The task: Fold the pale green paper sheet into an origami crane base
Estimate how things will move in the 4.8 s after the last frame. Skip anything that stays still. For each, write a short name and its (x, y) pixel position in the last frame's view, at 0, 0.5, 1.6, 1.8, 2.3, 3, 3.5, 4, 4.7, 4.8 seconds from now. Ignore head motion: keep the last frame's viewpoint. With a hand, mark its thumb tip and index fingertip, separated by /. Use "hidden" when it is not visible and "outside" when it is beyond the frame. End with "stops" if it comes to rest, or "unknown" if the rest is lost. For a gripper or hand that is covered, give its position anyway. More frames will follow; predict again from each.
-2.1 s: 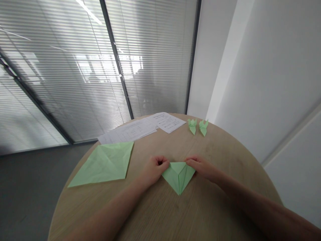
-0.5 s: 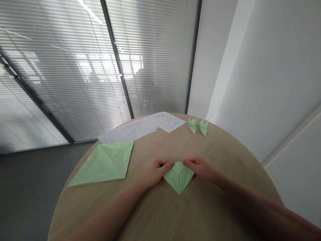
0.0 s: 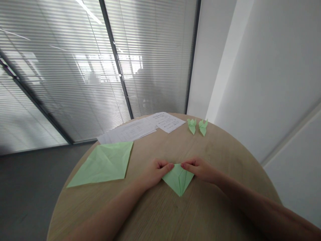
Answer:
partly folded pale green origami paper: (179, 177) (179, 180) (179, 177) (179, 176) (180, 174) (176, 171) (177, 169) (179, 171) (178, 166) (178, 166)
left hand: (175, 165)/(169, 178) (175, 166)/(170, 177) (172, 161)/(167, 175) (172, 160)/(171, 169) (172, 165)/(174, 161) (169, 159)/(165, 159) (167, 159)/(172, 156) (171, 160)/(168, 170) (173, 170)/(175, 155) (174, 173)/(175, 155)
right hand: (180, 166)/(190, 174) (179, 166)/(190, 176) (180, 162)/(187, 173) (180, 162)/(188, 172) (181, 159)/(184, 170) (181, 160)/(183, 158) (182, 159)/(185, 159) (182, 160)/(177, 158) (180, 163)/(179, 157) (180, 164)/(180, 158)

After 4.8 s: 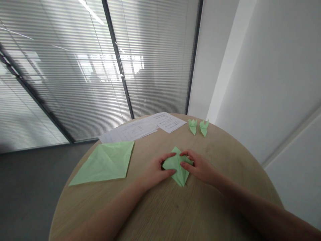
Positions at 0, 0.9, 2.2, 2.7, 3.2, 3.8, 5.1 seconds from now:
partly folded pale green origami paper: (179, 166) (177, 163) (174, 166) (171, 168) (173, 172) (178, 166) (178, 188)
left hand: (175, 173)/(176, 155) (171, 174)/(173, 151) (170, 161)/(171, 153) (167, 155)/(167, 160) unknown
right hand: (181, 164)/(180, 158) (186, 164)/(181, 152) (183, 161)/(185, 159) (182, 166)/(174, 160) (176, 169)/(171, 164) (182, 161)/(178, 151) (176, 170)/(184, 176)

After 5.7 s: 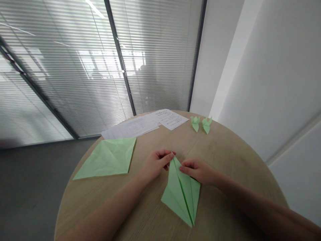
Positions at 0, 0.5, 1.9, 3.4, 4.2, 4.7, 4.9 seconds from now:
partly folded pale green origami paper: (182, 190) (182, 191) (180, 192) (180, 195) (176, 187) (179, 194) (179, 194)
left hand: (175, 155)/(176, 157) (173, 153)/(174, 157) (173, 154)/(173, 156) (173, 152)/(173, 159) (176, 156)/(175, 164) (182, 161)/(180, 167) (183, 161)/(180, 168)
right hand: (177, 170)/(186, 176) (177, 170)/(185, 177) (179, 169)/(184, 177) (179, 172)/(186, 178) (179, 167)/(184, 173) (180, 161)/(179, 162) (180, 161)/(180, 162)

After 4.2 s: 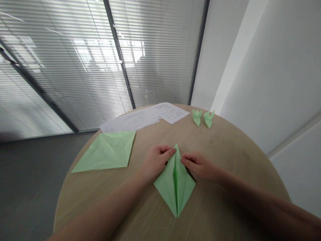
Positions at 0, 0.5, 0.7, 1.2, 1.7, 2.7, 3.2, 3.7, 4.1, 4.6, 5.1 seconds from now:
partly folded pale green origami paper: (176, 181) (179, 188) (179, 188) (177, 184) (176, 184) (181, 186) (180, 184) (178, 182) (173, 187) stops
left hand: (177, 150)/(176, 158) (183, 155)/(180, 161) (184, 156)/(180, 163) (177, 152)/(176, 157) (168, 157)/(168, 159) (179, 198)/(180, 185) (179, 201)/(184, 197) (184, 201)/(184, 190) (171, 186)/(176, 179) (171, 188)/(173, 183) (172, 187)/(178, 182)
right hand: (180, 161)/(185, 168) (181, 155)/(179, 156) (181, 155)/(180, 156) (182, 155)/(182, 152) (181, 179)/(177, 178) (182, 177)/(169, 167) (182, 178)/(171, 169) (186, 164)/(181, 162) (185, 188)/(188, 186) (186, 186)/(180, 182) (188, 182)/(183, 185)

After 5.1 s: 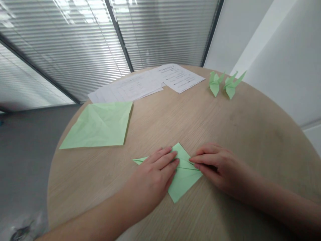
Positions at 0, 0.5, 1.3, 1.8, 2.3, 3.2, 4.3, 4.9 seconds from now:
partly folded pale green origami paper: (177, 171) (177, 170) (176, 168) (178, 170) (176, 170) (189, 194) (190, 191) (190, 191)
left hand: (176, 171)/(182, 164) (177, 171)/(182, 164) (177, 175)/(186, 166) (174, 171)/(179, 159) (164, 176)/(175, 166) (184, 200)/(191, 188) stops
right hand: (195, 165)/(188, 167) (196, 168)/(190, 171) (203, 171)/(205, 178) (198, 163)/(198, 165) (200, 179)/(186, 173) (190, 163)/(177, 157) (190, 156)/(181, 149) (191, 155)/(181, 150)

